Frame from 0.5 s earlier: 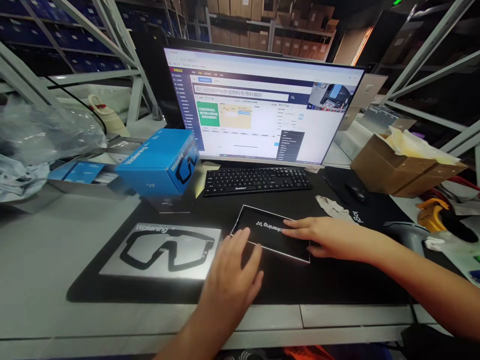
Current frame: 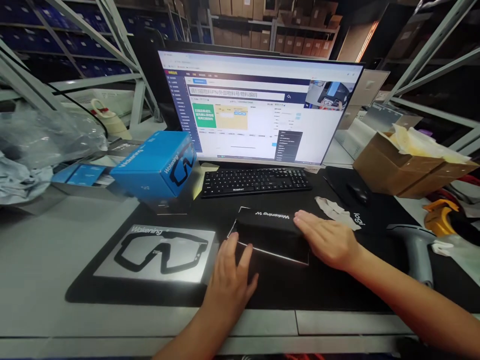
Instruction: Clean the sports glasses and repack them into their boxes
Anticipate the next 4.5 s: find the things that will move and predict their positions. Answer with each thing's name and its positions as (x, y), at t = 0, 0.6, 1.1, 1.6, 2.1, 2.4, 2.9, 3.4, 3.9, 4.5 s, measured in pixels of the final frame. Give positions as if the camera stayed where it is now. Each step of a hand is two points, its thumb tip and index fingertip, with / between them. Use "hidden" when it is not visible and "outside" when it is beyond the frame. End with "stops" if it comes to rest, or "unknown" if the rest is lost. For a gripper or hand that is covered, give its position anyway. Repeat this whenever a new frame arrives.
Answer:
white-edged inner box tray: (269, 239) (274, 253) (279, 261) (277, 261) (272, 250) (275, 250) (278, 249) (279, 251) (279, 252) (270, 251)
black Wakening glasses case: (271, 228) (306, 206) (283, 245) (279, 247) (273, 246) (276, 247) (278, 247) (279, 249) (279, 249) (270, 246)
left hand: (249, 265)/(250, 244) (244, 267)/(250, 265) (246, 270)/(246, 267) (247, 268)/(248, 257) (246, 271)/(248, 264) (249, 273)/(253, 260) (252, 272)/(261, 254) (249, 274)/(260, 256) (249, 274)/(259, 256) (247, 287)/(255, 259)
right hand: (312, 231)/(292, 221) (350, 217)/(338, 209) (339, 264)/(313, 248) (304, 277)/(291, 244) (298, 264)/(270, 246) (291, 278)/(270, 255) (331, 261)/(323, 248) (315, 259)/(318, 258) (321, 254)/(326, 257) (278, 280)/(288, 270)

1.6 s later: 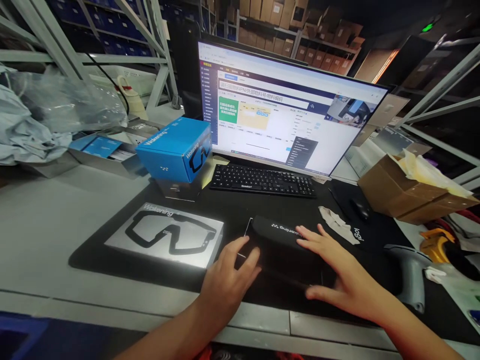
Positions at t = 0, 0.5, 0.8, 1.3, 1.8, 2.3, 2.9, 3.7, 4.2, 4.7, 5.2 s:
silver box sleeve with glasses print: (167, 235) (167, 235) (167, 235) (167, 235) (167, 235) (167, 235) (167, 235) (179, 241) (189, 253) (182, 250) (216, 264)
white-edged inner box tray: (281, 259) (277, 248) (280, 249) (281, 249) (282, 251) (282, 251) (274, 248) (254, 259) (258, 267) (260, 270) hidden
black Wakening glasses case: (285, 246) (277, 244) (280, 246) (281, 247) (282, 249) (282, 249) (275, 244) (256, 251) (257, 262) (258, 265) hidden
left hand: (252, 261)/(255, 250) (250, 263)/(253, 257) (253, 266)/(259, 254) (255, 266)/(266, 250) (252, 267)/(265, 251) (252, 267)/(264, 252) (248, 279)/(261, 253) (153, 264)/(174, 213) (163, 274)/(188, 221) (132, 274)/(142, 209) (175, 295)/(182, 233)
right hand: (307, 278)/(299, 244) (300, 265)/(276, 243) (292, 277)/(275, 252) (333, 267)/(326, 254) (317, 263)/(320, 263) (324, 259)/(328, 263) (279, 278)/(290, 269) (260, 295)/(279, 287) (257, 302)/(264, 286) (312, 265)/(306, 246) (247, 316)/(269, 236)

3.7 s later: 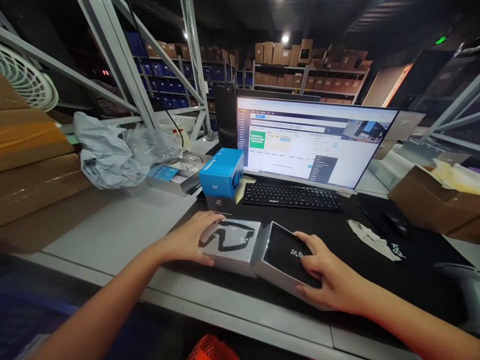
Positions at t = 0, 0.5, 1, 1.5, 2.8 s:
silver box sleeve with glasses print: (229, 243) (236, 254) (230, 251) (260, 262) (310, 240)
white-edged inner box tray: (291, 262) (294, 272) (297, 275) hidden hidden
black Wakening glasses case: (293, 255) (293, 267) (294, 270) hidden hidden
left hand: (211, 260)/(225, 220) (218, 270)/(234, 228) (199, 266)/(202, 217) (226, 290)/(229, 238) (301, 254)/(313, 218)
right hand: (301, 292)/(318, 285) (298, 301)/(303, 288) (348, 270)/(339, 254) (295, 298)/(303, 242) (457, 277)/(459, 294)

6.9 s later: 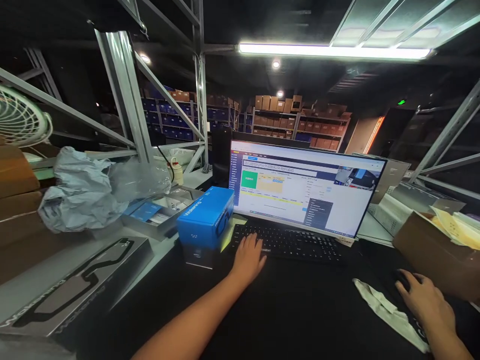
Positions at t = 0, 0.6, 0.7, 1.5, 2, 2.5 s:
black computer mouse: (405, 280) (412, 282) (407, 263) (405, 285) stops
left hand: (262, 255)/(263, 241) (262, 251)/(259, 241) (262, 251)/(259, 241) (255, 245)/(253, 236) (256, 242)/(246, 230) (255, 244)/(249, 235)
right hand: (399, 281)/(396, 273) (404, 269)/(411, 263) (395, 258)/(401, 251) (262, 241)/(264, 232) (270, 243)/(268, 237) (272, 247)/(267, 239)

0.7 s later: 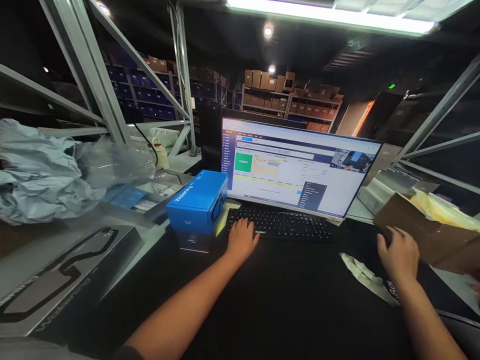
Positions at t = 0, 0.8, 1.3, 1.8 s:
black computer mouse: (389, 238) (385, 256) stops
left hand: (256, 233)/(254, 224) (250, 229)/(247, 220) (251, 226)/(240, 214) (250, 228)/(243, 219)
right hand: (378, 234)/(383, 228) (257, 224)/(259, 216) (264, 225)/(263, 220) (267, 229)/(261, 222)

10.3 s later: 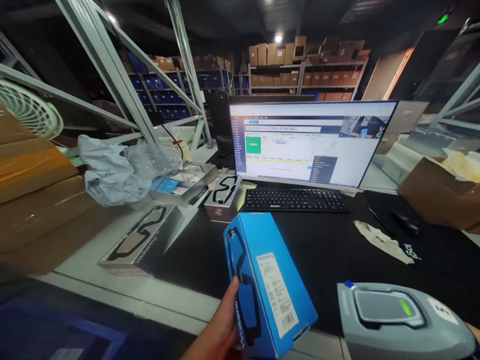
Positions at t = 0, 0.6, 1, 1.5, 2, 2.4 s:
blue glasses box: (269, 282) (276, 268) (280, 259) stops
black computer mouse: (405, 221) (405, 221) (405, 221) (401, 215) (396, 215) (393, 214)

